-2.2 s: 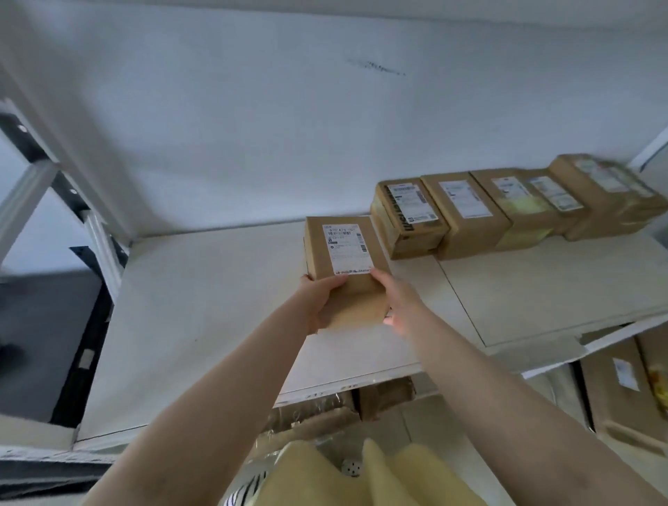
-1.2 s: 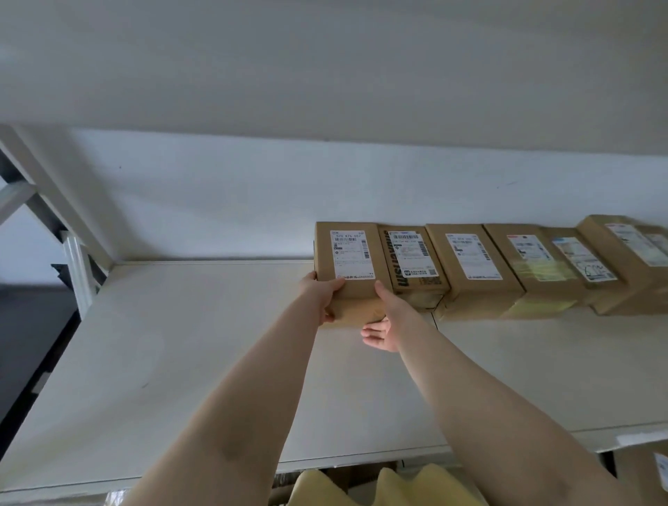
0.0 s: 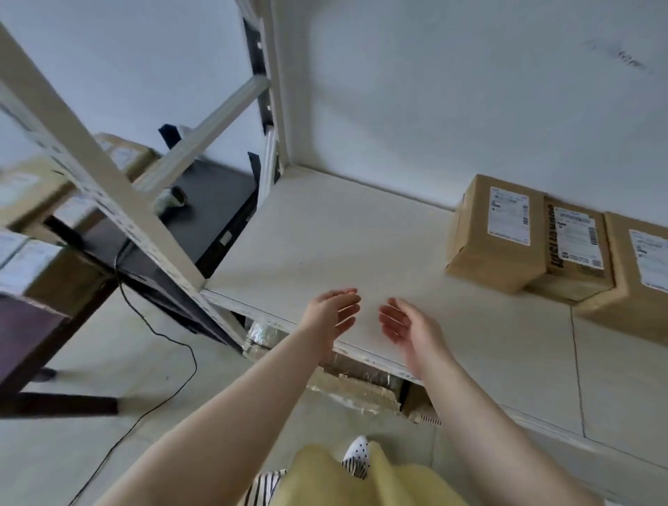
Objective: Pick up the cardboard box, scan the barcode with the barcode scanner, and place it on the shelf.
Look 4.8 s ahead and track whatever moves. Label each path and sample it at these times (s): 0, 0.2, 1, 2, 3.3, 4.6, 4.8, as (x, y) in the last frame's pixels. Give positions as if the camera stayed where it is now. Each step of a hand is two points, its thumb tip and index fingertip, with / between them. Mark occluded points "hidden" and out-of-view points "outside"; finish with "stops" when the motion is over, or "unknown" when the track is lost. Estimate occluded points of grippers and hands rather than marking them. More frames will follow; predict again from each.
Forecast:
large square taped cardboard box: (23, 192) (23, 192) (23, 192) (23, 192) outside outside outside
left hand: (355, 300)/(358, 295) (263, 340)/(264, 333) outside outside outside outside outside
right hand: (394, 303)/(386, 305) (300, 314)/(293, 316) outside outside (0, 189)/(38, 194) outside/(27, 156) outside/(36, 158)

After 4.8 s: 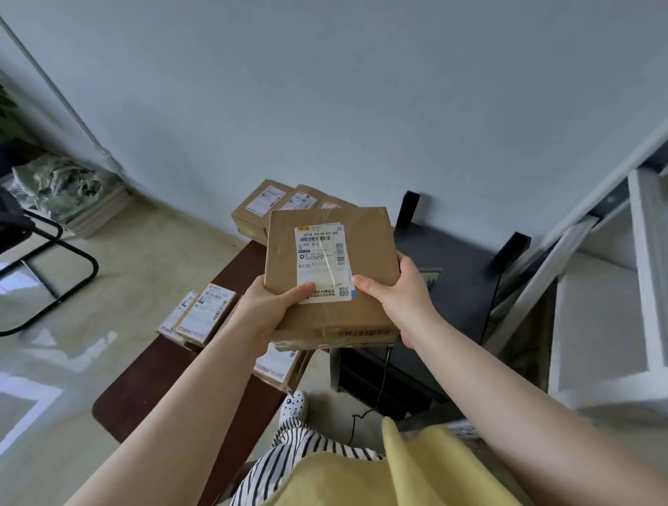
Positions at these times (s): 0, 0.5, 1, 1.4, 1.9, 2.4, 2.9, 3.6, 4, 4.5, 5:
large square taped cardboard box: (331, 275) (332, 274) (332, 273) (334, 276) (338, 273) (335, 274) (336, 275) (350, 274) (352, 275) (345, 273) (332, 274)
gray corded barcode scanner: (430, 278) (430, 278) (415, 289) (485, 278) (372, 252) (367, 258) (374, 261) (427, 263) (425, 264) (441, 251) (447, 293)
left hand: (317, 284)/(292, 280) (314, 280)/(297, 278) (316, 281)/(297, 277) (317, 280)/(299, 276) (331, 285)/(298, 266) (328, 289)/(287, 265) (328, 290)/(291, 267) (326, 284)/(301, 260) (326, 284)/(299, 259) (320, 281)/(300, 261) (310, 287)/(302, 275)
right hand: (351, 273)/(385, 250) (421, 259)/(417, 272) (397, 299)/(423, 300) (478, 270)/(477, 271) (372, 220)/(346, 251) (359, 231)/(342, 257) (368, 235)/(348, 257) (418, 264)/(426, 274) (427, 266)/(428, 274) (438, 239)/(427, 253) (436, 285)/(442, 293)

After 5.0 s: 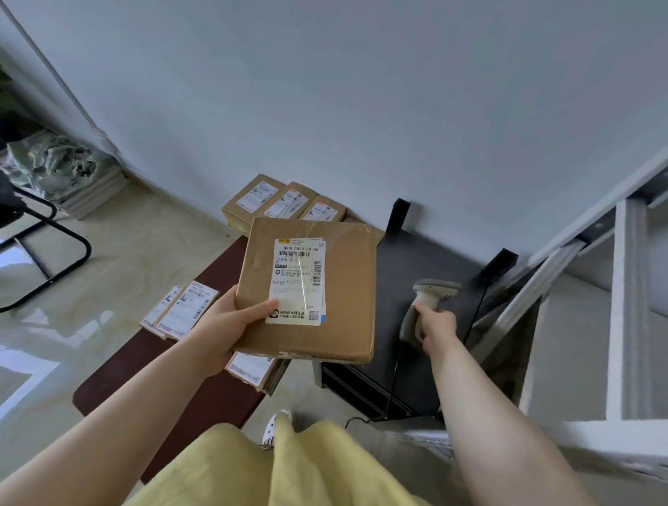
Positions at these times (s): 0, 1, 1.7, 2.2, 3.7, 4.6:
large square taped cardboard box: (307, 288) (301, 298) (291, 370) outside outside outside
gray corded barcode scanner: (426, 308) (412, 307) stops
left hand: (280, 304)/(276, 289) (280, 305)/(267, 290) (288, 356)/(302, 327) outside/(331, 502) outside outside
right hand: (415, 300)/(422, 307) (343, 287)/(352, 283) (352, 401)/(375, 389) outside outside outside

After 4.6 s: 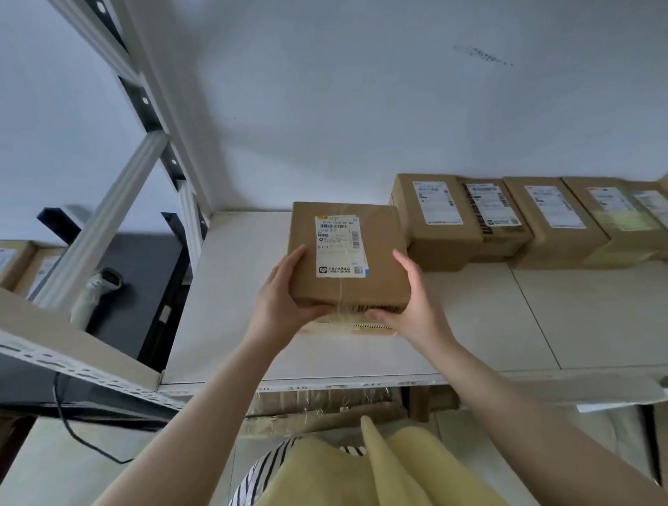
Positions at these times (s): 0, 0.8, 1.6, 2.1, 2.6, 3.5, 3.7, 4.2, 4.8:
large square taped cardboard box: (348, 263) (352, 208) (354, 204) (351, 204) (352, 222) hidden hidden hidden hidden
left hand: (333, 312)/(302, 248) (343, 248)/(309, 211) (348, 243)/(313, 212) (323, 260)/(305, 249) (192, 419)/(196, 415) outside outside outside outside
right hand: (361, 315)/(392, 253) (360, 240)/(376, 252) (363, 231)/(368, 254) (359, 270)/(362, 270) (234, 379)/(225, 386) outside outside outside outside

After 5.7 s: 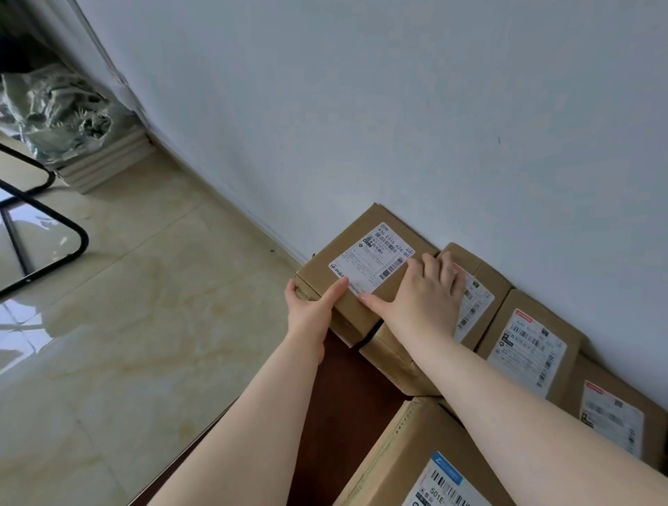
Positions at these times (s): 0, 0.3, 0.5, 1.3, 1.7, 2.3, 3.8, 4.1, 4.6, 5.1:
small rectangular cardboard box: (363, 267) (324, 251) (300, 239) hidden hidden outside outside outside outside outside
left hand: (350, 280)/(300, 279) (305, 272)/(254, 273) (277, 284)/(214, 287) unknown
right hand: (356, 289)/(416, 254) (347, 286)/(422, 228) (301, 319)/(382, 253) unknown

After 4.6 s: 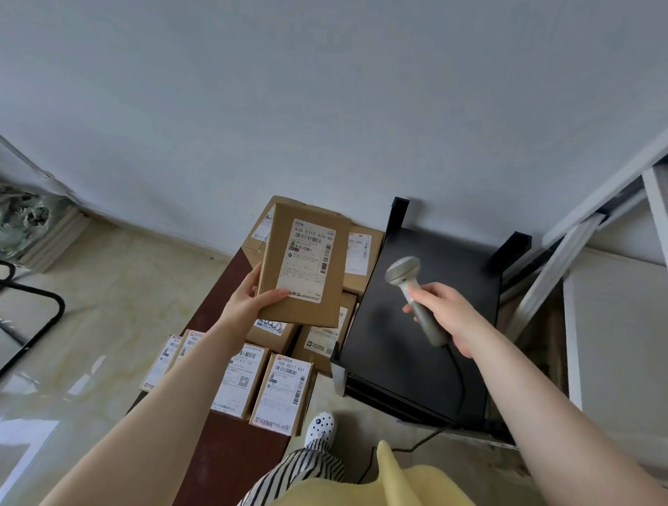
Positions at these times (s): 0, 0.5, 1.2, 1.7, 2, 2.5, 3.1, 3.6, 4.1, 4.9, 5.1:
small rectangular cardboard box: (304, 265) (309, 271) (345, 255) (423, 421) outside outside outside outside outside outside outside
gray corded barcode scanner: (416, 298) (420, 309) (421, 315) stops
left hand: (292, 293)/(275, 262) (296, 300)/(286, 276) (330, 289)/(324, 266) (398, 503)/(377, 398) outside outside outside outside/(657, 377) outside outside outside/(666, 298)
right hand: (405, 286)/(407, 296) (413, 304)/(429, 307) (407, 280)/(420, 284) (441, 504)/(446, 439) outside outside outside outside outside outside outside

